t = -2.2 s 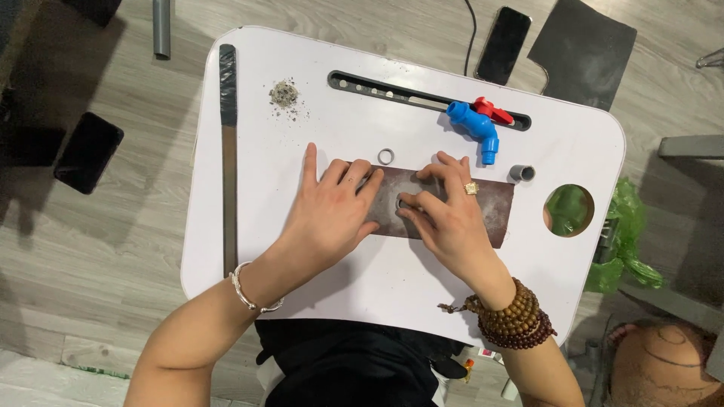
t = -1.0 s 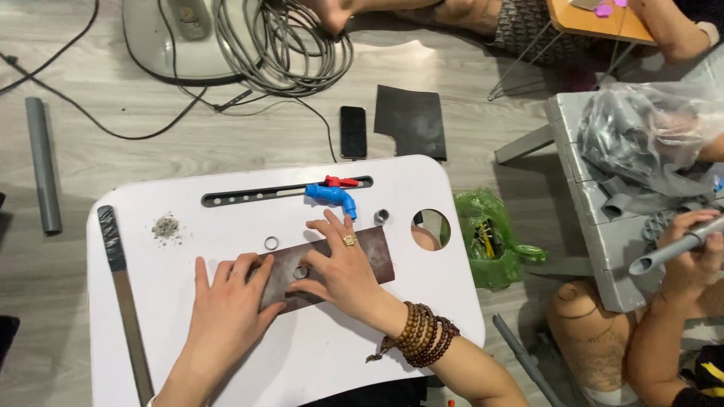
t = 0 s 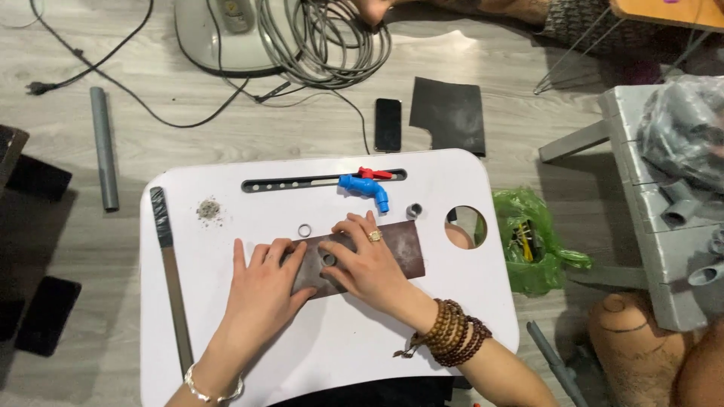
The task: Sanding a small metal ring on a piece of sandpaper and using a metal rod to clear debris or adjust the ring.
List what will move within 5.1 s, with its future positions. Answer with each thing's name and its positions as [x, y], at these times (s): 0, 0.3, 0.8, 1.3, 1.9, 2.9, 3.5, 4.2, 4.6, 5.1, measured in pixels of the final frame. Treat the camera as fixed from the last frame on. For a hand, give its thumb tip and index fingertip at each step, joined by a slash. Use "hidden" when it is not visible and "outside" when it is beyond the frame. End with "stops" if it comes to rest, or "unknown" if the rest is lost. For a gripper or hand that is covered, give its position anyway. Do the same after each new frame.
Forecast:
small grey ring: [329, 259] [330, 261] [331, 262] [325, 261] [323, 260] [323, 260] [327, 267] [365, 249] [359, 245] [335, 254]
right hand: [325, 270]/[323, 246] [324, 269]/[326, 255] [330, 267]/[331, 259] [323, 267]/[321, 250] [321, 266]/[339, 268] [317, 272]/[325, 251] [325, 274]/[323, 264] [374, 251]/[361, 236] [370, 246]/[357, 234] [340, 263]/[333, 242]

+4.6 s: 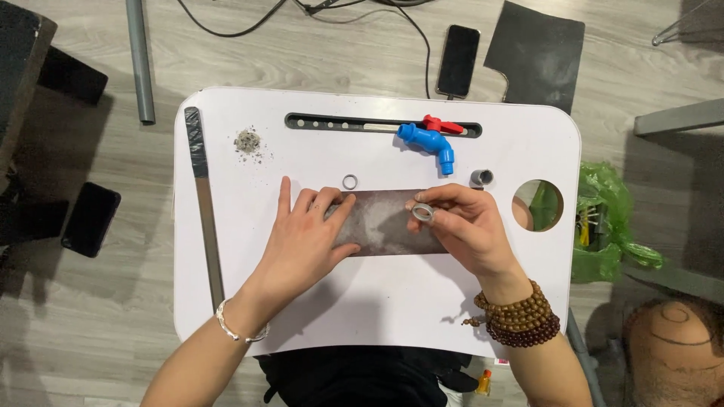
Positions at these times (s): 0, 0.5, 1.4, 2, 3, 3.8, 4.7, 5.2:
small grey ring: [422, 211] [393, 216] [395, 214] [386, 216] [380, 229] [370, 236] [389, 223] [381, 221]
right hand: [434, 215]/[422, 198] [396, 227]/[393, 202] [393, 220]/[385, 203] [390, 223]/[383, 206] [380, 231]/[377, 224] [369, 238]/[367, 229] [387, 224]/[384, 216] [379, 222]/[377, 214]

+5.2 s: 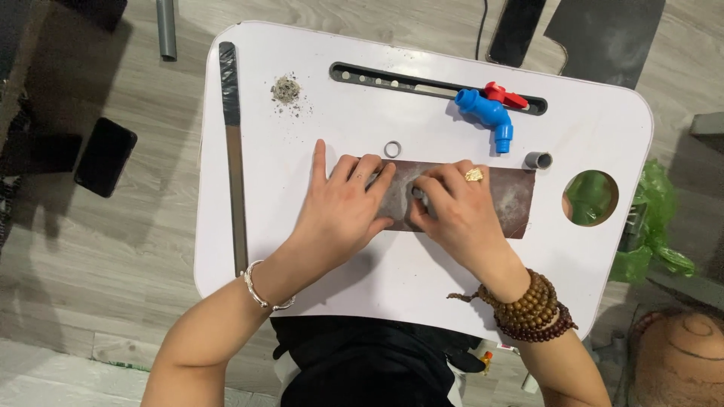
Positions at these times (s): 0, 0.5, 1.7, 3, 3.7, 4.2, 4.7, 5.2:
small grey ring: [417, 192] [427, 200] [422, 191] [426, 198] [424, 203] [418, 193] [417, 207] [423, 193]
right hand: [415, 193]/[415, 184] [424, 201]/[422, 192] [420, 191]/[419, 181] [423, 200]/[424, 188] [422, 205]/[421, 195] [413, 194]/[414, 184] [414, 208]/[412, 200] [420, 195]/[421, 187]

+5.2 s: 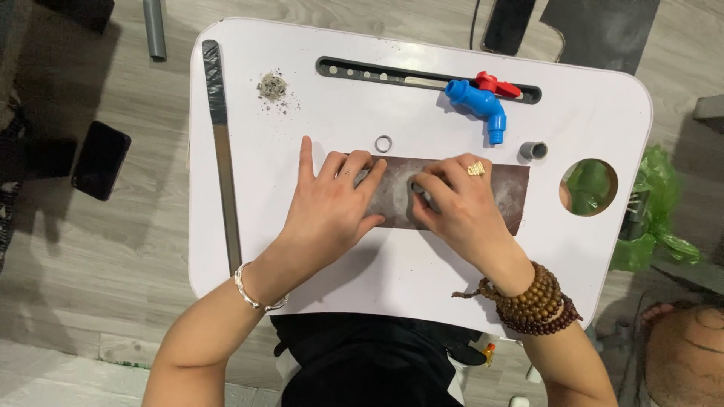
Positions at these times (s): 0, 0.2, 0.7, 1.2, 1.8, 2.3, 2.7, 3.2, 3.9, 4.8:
small grey ring: [417, 187] [406, 200] [419, 191] [404, 194] [412, 187] [409, 199] [421, 192] [408, 190] [409, 193] [421, 185]
right hand: [415, 189]/[415, 181] [403, 201]/[401, 193] [416, 192]/[415, 183] [398, 195]/[400, 186] [410, 189]/[409, 180] [405, 199]/[405, 190] [416, 195]/[416, 187] [403, 192]/[405, 183] [403, 195]/[404, 187] [418, 189]/[417, 179]

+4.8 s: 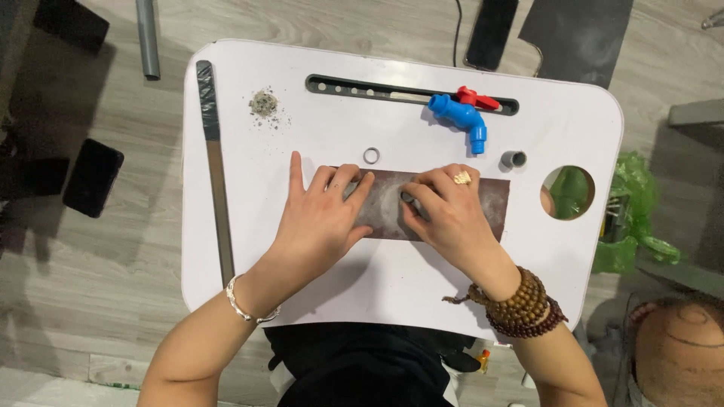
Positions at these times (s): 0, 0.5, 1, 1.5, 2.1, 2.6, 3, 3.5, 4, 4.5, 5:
small grey ring: [407, 196] [399, 207] [402, 194] [404, 206] [406, 205] [399, 195] [400, 196] [408, 191] [418, 196] [420, 189] [424, 185]
left hand: [365, 232]/[366, 179] [365, 228]/[366, 175] [366, 229]/[367, 177] [365, 228]/[366, 177] [365, 227]/[366, 176] [365, 226]/[367, 174] [365, 227]/[368, 174] [367, 222]/[369, 166] [384, 214]/[384, 161] stops
right hand: [405, 200]/[403, 191] [395, 210]/[394, 200] [401, 198]/[398, 187] [400, 208]/[399, 199] [401, 209]/[400, 199] [409, 199]/[406, 184] [401, 206]/[396, 189] [404, 200]/[406, 185] [417, 208]/[413, 194] [417, 203]/[414, 185] [421, 197]/[419, 182]

